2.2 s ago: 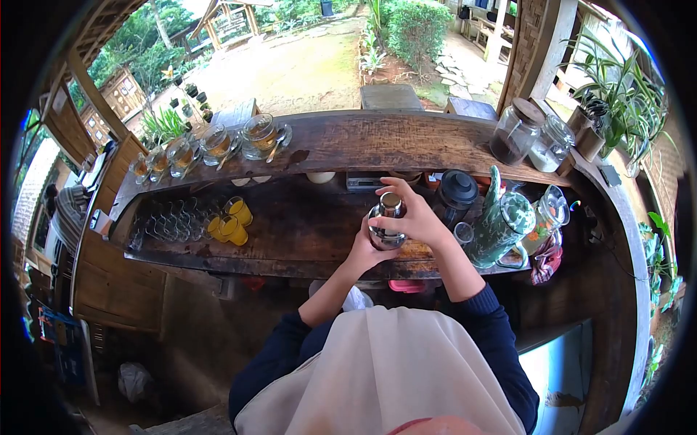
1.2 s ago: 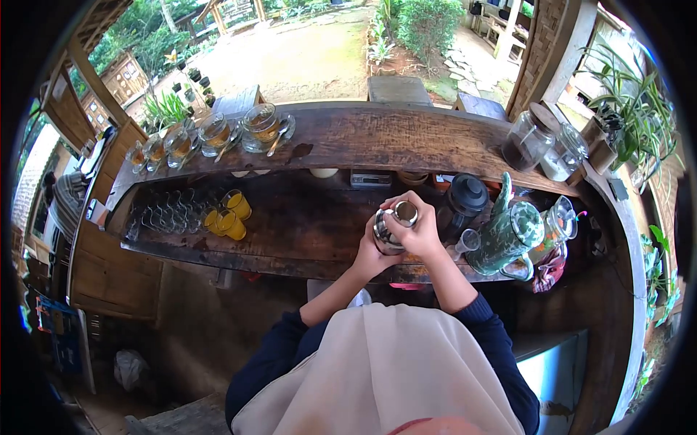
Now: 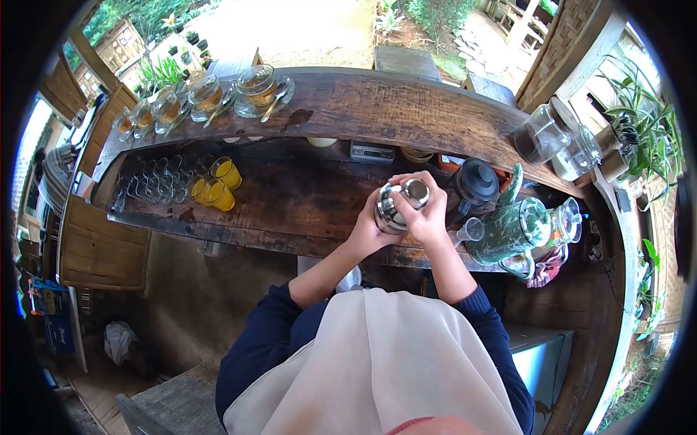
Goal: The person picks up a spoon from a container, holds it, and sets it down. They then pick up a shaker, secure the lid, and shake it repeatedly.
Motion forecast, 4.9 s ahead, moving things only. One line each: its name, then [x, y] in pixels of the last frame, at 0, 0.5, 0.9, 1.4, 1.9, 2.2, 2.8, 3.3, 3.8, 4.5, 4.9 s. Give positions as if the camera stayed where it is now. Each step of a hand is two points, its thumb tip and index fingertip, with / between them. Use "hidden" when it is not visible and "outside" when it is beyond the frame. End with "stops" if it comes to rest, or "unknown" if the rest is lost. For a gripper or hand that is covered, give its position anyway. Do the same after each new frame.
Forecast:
stainless steel cocktail shaker: [399, 207] [393, 204] [395, 207] [411, 206] [410, 214] [408, 218] [401, 216] [386, 221] [394, 201] [565, 121] [617, 147]
left hand: [406, 239]/[389, 190] [403, 233]/[384, 185] [404, 235]/[386, 185] [414, 232]/[394, 186] [406, 246]/[397, 194] [411, 249]/[398, 197] [412, 256]/[400, 196] [400, 259]/[391, 199] [404, 246]/[385, 186] [518, 79]/[533, 84] [570, 71]/[581, 93]
right hand: [395, 195]/[402, 186] [390, 202]/[399, 163] [394, 195]/[412, 182] [429, 175]/[438, 177] [412, 200]/[414, 185] [407, 205]/[406, 194] [394, 184]/[402, 166] [373, 184]/[381, 168] [395, 169]/[400, 158] [595, 130]/[626, 125] [645, 178]/[666, 172]

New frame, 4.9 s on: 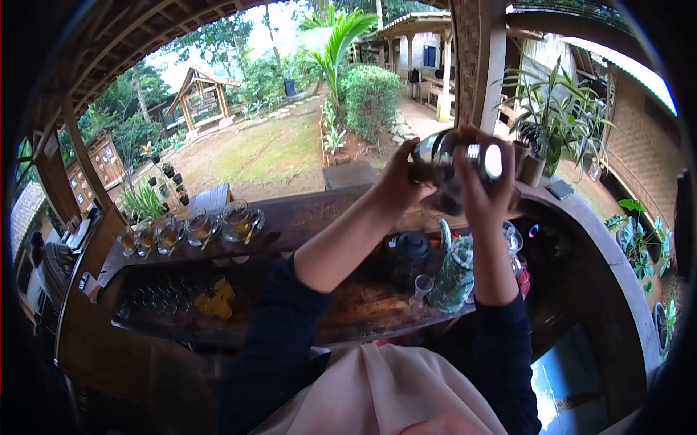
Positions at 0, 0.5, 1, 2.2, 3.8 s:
stainless steel cocktail shaker: [453, 160] [449, 162] [429, 200] [275, 217] [391, 209]
left hand: [414, 137]/[434, 143] [413, 115]/[443, 122] [397, 126]/[440, 127] [259, 204]/[284, 193] [356, 161]/[392, 162]
right hand: [453, 162]/[474, 142] [444, 192]/[474, 157] [426, 200]/[447, 156] [273, 257]/[271, 229] [378, 257]/[395, 215]

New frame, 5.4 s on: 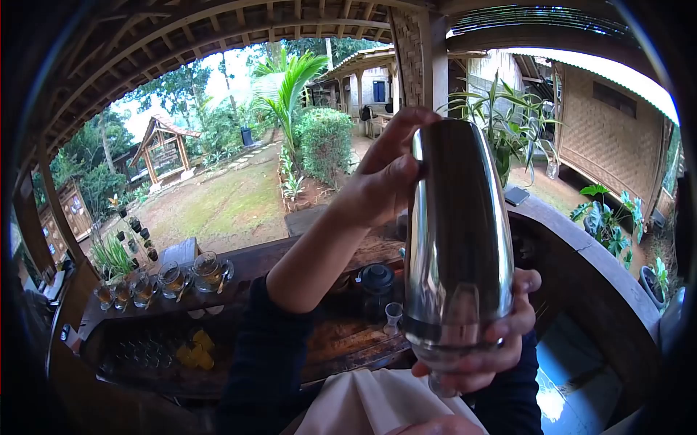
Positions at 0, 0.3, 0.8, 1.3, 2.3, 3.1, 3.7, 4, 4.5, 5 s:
stainless steel cocktail shaker: [457, 250] [436, 174] [399, 199] [317, 242] [254, 310] [313, 233] [443, 260] [424, 187] [436, 170] [441, 183]
left hand: [405, 135]/[427, 112] [408, 147]/[424, 152] [386, 169]/[403, 164] [295, 199]/[324, 198] [218, 246]/[260, 229] [290, 233]/[311, 223] [391, 187]/[410, 172] [392, 169]/[405, 172] [404, 154]/[420, 152] [414, 174]/[422, 170]
right hand: [406, 343]/[453, 367] [439, 191]/[459, 157] [379, 219]/[404, 186] [313, 282]/[310, 255] [261, 379]/[251, 373] [309, 245]/[317, 219] [430, 322]/[474, 282] [417, 208]/[442, 181] [442, 173]/[464, 159] [446, 184]/[466, 165]

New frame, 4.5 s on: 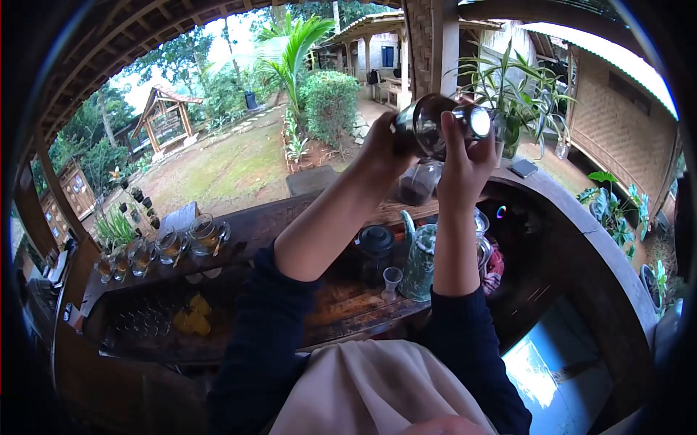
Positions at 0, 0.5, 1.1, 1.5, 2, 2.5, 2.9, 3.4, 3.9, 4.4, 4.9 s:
stainless steel cocktail shaker: [440, 126] [445, 141] [437, 148] [435, 147] [417, 173] [331, 215] [300, 216] [302, 238] [290, 255] [265, 271] [242, 309]
left hand: [406, 108]/[423, 108] [417, 131]/[426, 128] [401, 113]/[412, 112] [395, 115]/[421, 118] [382, 122]/[412, 125] [314, 173]/[342, 168] [266, 202]/[296, 185] [270, 200]/[304, 187] [249, 222]/[287, 208] [230, 230]/[270, 210] [195, 259]/[237, 230]
right hand: [446, 127]/[471, 115] [451, 140]/[474, 122] [432, 167]/[461, 137] [436, 156]/[461, 130] [407, 204]/[442, 160] [323, 259]/[327, 236] [295, 248]/[298, 213] [292, 280]/[292, 249] [292, 309]/[294, 286] [267, 334]/[252, 296] [274, 374]/[258, 382]

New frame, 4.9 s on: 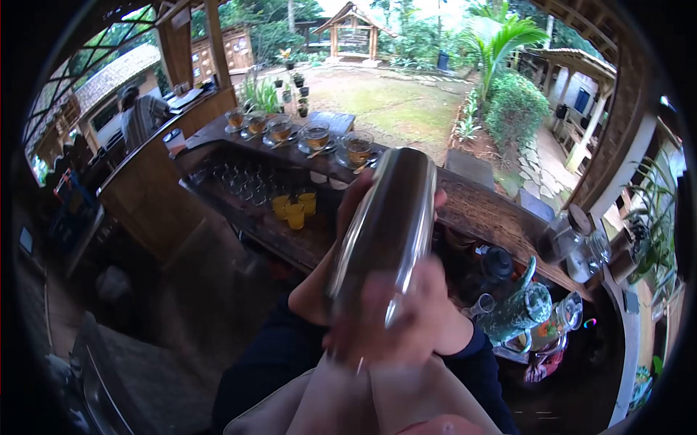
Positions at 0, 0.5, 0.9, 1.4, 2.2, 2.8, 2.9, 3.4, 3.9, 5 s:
stainless steel cocktail shaker: [383, 250] [341, 240] [272, 179] [237, 150] [244, 133] [298, 119] [255, 112] [296, 102] [270, 98] [313, 85]
left hand: [362, 172]/[421, 174] [318, 166]/[382, 162] [265, 155]/[285, 148] [246, 140]/[260, 134] [253, 113]/[275, 115] [292, 123]/[306, 122] [264, 95]/[280, 93] [322, 77]/[347, 81] [286, 26]/[324, 13] [366, 14]/[412, 19]
right hand: [362, 326]/[347, 327] [321, 314]/[314, 336] [251, 206]/[249, 179] [213, 159]/[212, 140] [223, 159]/[219, 138] [263, 118]/[283, 100] [220, 122]/[236, 95] [250, 103]/[256, 73] [277, 87]/[275, 48] [250, 115]/[238, 51]

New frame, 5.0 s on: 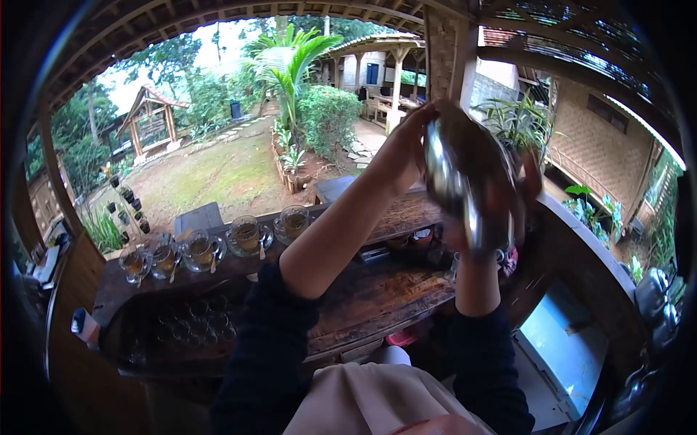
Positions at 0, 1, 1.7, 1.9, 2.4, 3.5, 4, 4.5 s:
stainless steel cocktail shaker: [466, 176] [322, 225] [249, 318] [254, 350] [248, 337] [248, 289] [228, 292] [201, 312]
left hand: [430, 109]/[448, 111] [294, 198]/[323, 193] [206, 272]/[241, 245] [181, 299]/[221, 256] [179, 292]/[220, 259] [226, 274]/[247, 261] [208, 283]/[228, 265] [178, 308]/[195, 287]
right hand: [439, 211]/[505, 166] [330, 245]/[337, 216] [260, 374]/[250, 368] [278, 409]/[285, 417] [281, 397]/[257, 386] [253, 325]/[246, 292] [233, 326]/[226, 292] [205, 346]/[191, 325]

